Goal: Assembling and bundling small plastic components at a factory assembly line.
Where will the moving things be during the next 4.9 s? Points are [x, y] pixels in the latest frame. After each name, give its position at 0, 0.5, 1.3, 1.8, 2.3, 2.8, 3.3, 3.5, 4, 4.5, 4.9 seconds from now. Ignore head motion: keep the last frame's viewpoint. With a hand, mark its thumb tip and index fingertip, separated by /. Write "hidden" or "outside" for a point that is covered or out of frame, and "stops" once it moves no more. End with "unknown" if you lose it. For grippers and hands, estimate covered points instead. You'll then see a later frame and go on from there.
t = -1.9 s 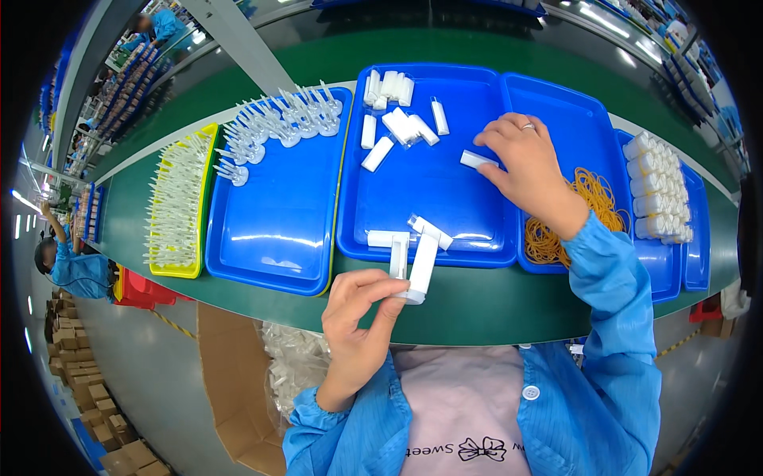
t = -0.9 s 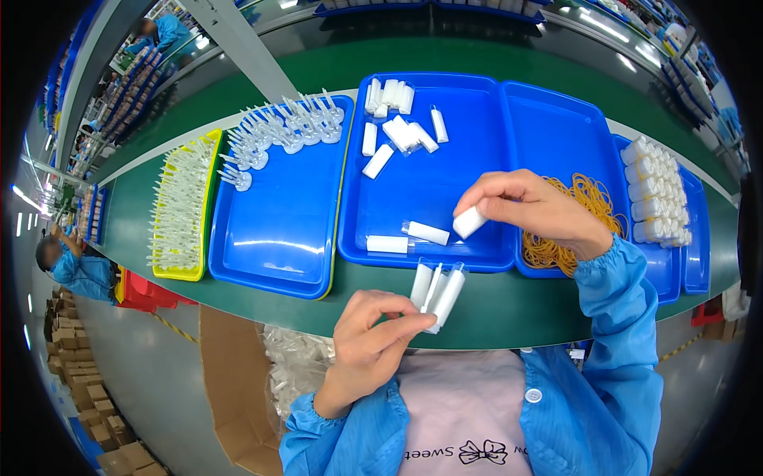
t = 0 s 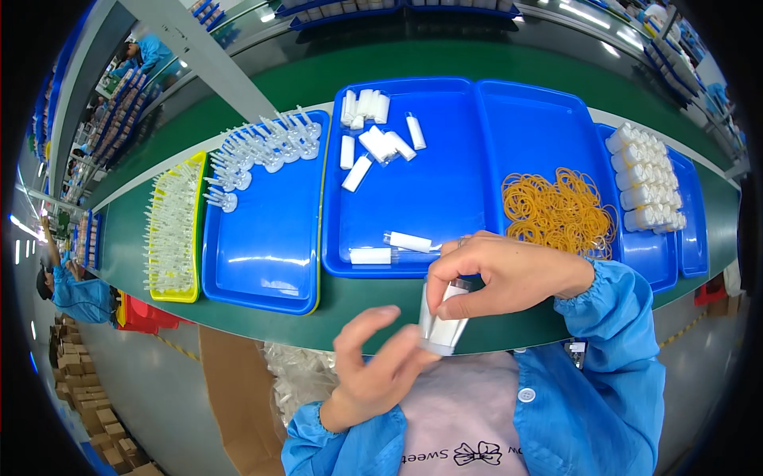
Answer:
pronged plastic base with white tubes: [442, 321] [423, 326] [410, 312] [476, 275] [396, 280] [404, 333] [501, 324] [641, 256] [668, 239] [674, 237] [674, 237]
yellow rubber band: hidden hidden [538, 188] [509, 258] [468, 290] [471, 307] [507, 325] hidden hidden hidden hidden
left hand: [423, 345]/[418, 321] [442, 346]/[468, 303] [449, 332]/[446, 281] [514, 302]/[503, 256] [437, 309]/[412, 274] [459, 342]/[422, 298] [477, 352]/[472, 276] [390, 293]/[383, 255] [339, 273]/[340, 258] [311, 232]/[303, 213] [305, 149]/[297, 128]
right hand: [445, 316]/[440, 311] [524, 192]/[529, 185] [527, 187]/[530, 188] [515, 259]/[521, 254] [512, 305]/[521, 297] [529, 298]/[496, 240] [515, 337]/[512, 303] [651, 272]/[662, 246] [670, 236]/[683, 231] [667, 234]/[686, 220] [435, 261]/[414, 237]

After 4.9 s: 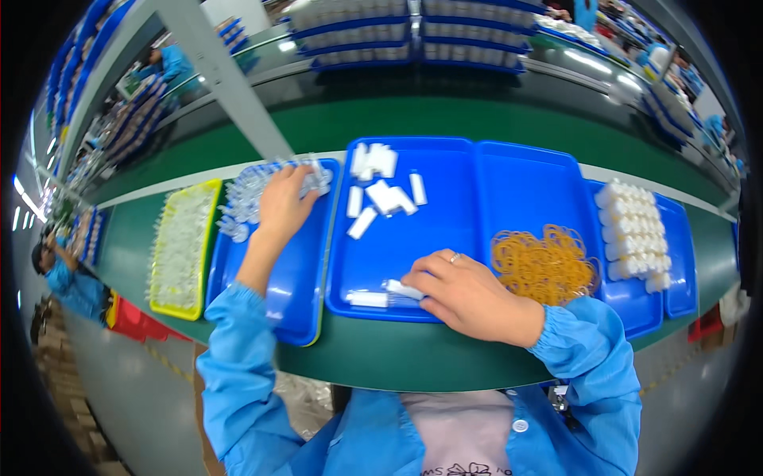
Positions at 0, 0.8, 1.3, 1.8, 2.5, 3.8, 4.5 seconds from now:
pronged plastic base for white tubes: hidden [315, 186] [321, 281] [405, 333] [407, 337] [368, 316] [376, 319]
white tube in clear sleeve: [361, 223] [355, 227] [398, 238] stops
white tube in clear sleeve: [354, 201] [354, 201] [354, 201] [354, 201] [354, 201] [371, 253] [385, 252]
white tube in clear sleeve: [379, 199] [379, 199] [415, 230] [434, 270] [437, 281] [376, 305] [387, 310]
left hand: [315, 193]/[309, 172] [319, 197]/[318, 189] [319, 298]/[312, 283] [397, 345]/[391, 337] [399, 351]/[397, 340] [360, 335]/[359, 321] [368, 336]/[369, 323]
right hand: [426, 306]/[409, 284] [364, 235]/[355, 222] [419, 246]/[411, 231] [435, 263]/[425, 251] [434, 279]/[424, 268] [370, 219]/[367, 224] [381, 219]/[376, 227]

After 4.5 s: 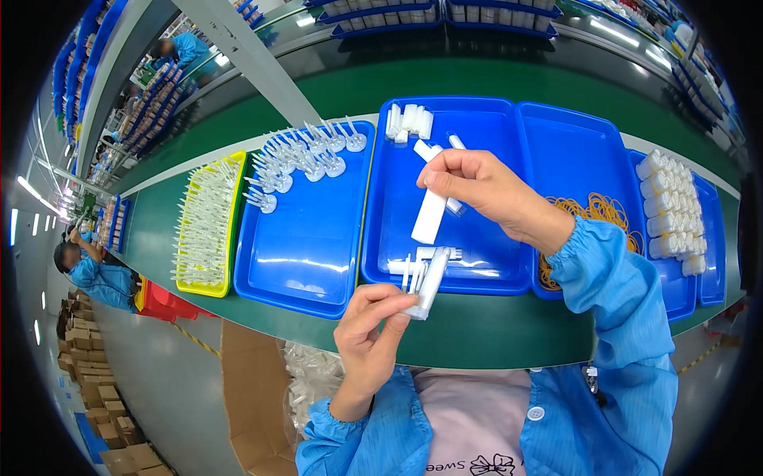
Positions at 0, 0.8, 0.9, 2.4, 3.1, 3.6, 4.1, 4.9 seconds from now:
pronged plastic base for white tubes: [418, 292] [416, 291] [413, 289] [423, 299] [389, 276] [414, 285] [431, 297] [450, 314]
white tube in clear sleeve: [429, 253] hidden hidden [434, 255] [399, 267] [428, 277] [445, 293] hidden
white tube in clear sleeve: [453, 206] [453, 206] [453, 206] hidden [446, 207] [419, 235] [443, 254] [458, 308]
white tube in clear sleeve: [429, 217] [418, 274] [414, 280] hidden hidden hidden hidden hidden
left hand: [409, 311]/[410, 296] [405, 307]/[396, 288] [404, 305]/[391, 285] [412, 324]/[415, 311] [385, 302]/[379, 288] [403, 308]/[409, 295] [413, 336]/[436, 320] [431, 334]/[391, 316]
right hand: [425, 181]/[418, 190] [407, 239]/[407, 246] [404, 244]/[404, 250] [441, 224]/[427, 207] [458, 198]/[452, 193] [442, 229]/[420, 220] [447, 223]/[431, 216] [456, 281]/[439, 275]

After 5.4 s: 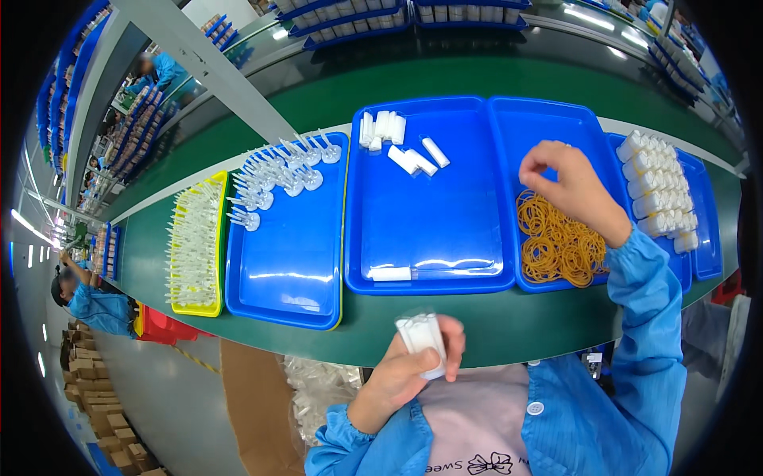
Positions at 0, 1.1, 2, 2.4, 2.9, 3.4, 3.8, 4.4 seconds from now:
pronged plastic base for white tubes: [423, 345] [448, 300] [405, 330] [465, 337] [679, 250] [680, 243] stops
pronged plastic base for white tubes: hidden hidden hidden hidden hidden [250, 222] [250, 201] [328, 283]
yellow rubber band: [528, 190] hidden [451, 330] [600, 288] [678, 249] hidden hidden hidden
left hand: [432, 364]/[452, 332] [467, 303]/[448, 279] [339, 321]/[423, 271] [458, 323]/[451, 267] [371, 295]/[373, 277] [268, 222]/[264, 213] [252, 207]/[247, 208] [323, 297]/[313, 280]
right hand: [527, 179]/[528, 175] [449, 366]/[434, 359] [489, 336]/[457, 266] [458, 352]/[439, 324] [678, 260]/[695, 241] [683, 244]/[696, 233] [573, 239]/[571, 213] [440, 169]/[428, 160]

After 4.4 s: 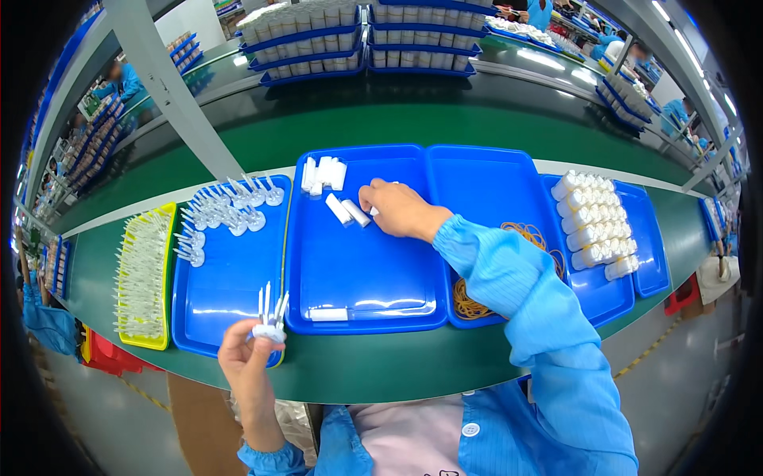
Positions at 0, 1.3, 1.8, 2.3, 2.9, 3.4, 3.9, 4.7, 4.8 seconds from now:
pronged plastic base for white tubes: [271, 321] [369, 355] [347, 336] [330, 337] [356, 326] [357, 332] [324, 318] [347, 337] [351, 338]
white tube in clear sleeve: [339, 209] [339, 209] [339, 209] [339, 209] [339, 209] [339, 209] [328, 214] [365, 276] [366, 278]
white tube in clear sleeve: [355, 212] [355, 212] [355, 212] [360, 215] [352, 260] [353, 274] [327, 309] hidden hidden
white tube in clear sleeve: [373, 208] [393, 304] [352, 321] [336, 322] [371, 314] [373, 321] [344, 309] hidden hidden
left hand: [266, 335]/[256, 319] [369, 372]/[361, 356] [353, 355]/[337, 345] [337, 357]/[323, 346] [354, 345]/[349, 336] [354, 349]/[353, 340] [328, 340]/[317, 327] [343, 355]/[346, 345] [345, 359]/[348, 347]
right hand: [378, 214]/[368, 205] [391, 279]/[377, 277] [357, 258]/[340, 251] [351, 211]/[357, 194] [341, 245]/[334, 238] [342, 265]/[331, 255] [329, 238]/[330, 219] [353, 248]/[346, 263] [349, 255]/[342, 265]

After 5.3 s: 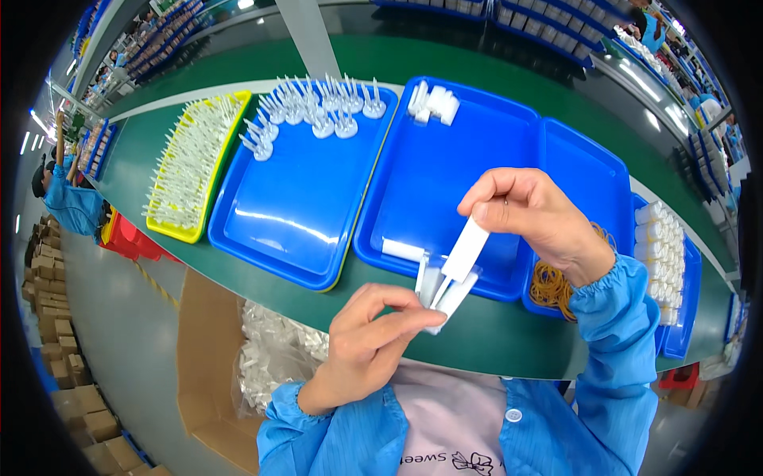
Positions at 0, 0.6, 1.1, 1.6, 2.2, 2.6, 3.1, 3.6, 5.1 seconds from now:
pronged plastic base for white tubes: [439, 299] [362, 257] [387, 286] [420, 300] [438, 301] [435, 333] [411, 313] [485, 333] [601, 322]
white tube in clear sleeve: [403, 250] [403, 250] [431, 214] [435, 248] [441, 302] hidden hidden hidden hidden
white tube in clear sleeve: [466, 249] [362, 247] [397, 282] [436, 297] hidden hidden hidden hidden hidden
yellow rubber band: hidden hidden hidden hidden hidden hidden [602, 232] hidden [599, 320]
left hand: [417, 322]/[438, 314] [351, 286]/[342, 270] [376, 309]/[380, 296] [400, 327]/[422, 314] [416, 324]/[375, 263] [447, 343]/[465, 292] [431, 328]/[436, 258] [503, 340]/[494, 316] [380, 239]/[378, 206]
right hand: [474, 214]/[462, 212] [423, 236]/[415, 213] [444, 195]/[431, 201] [442, 219]/[433, 224] [448, 279]/[440, 266] [573, 224]/[579, 217] [604, 229]/[605, 229] [516, 325]/[515, 315] [603, 342]/[621, 318]

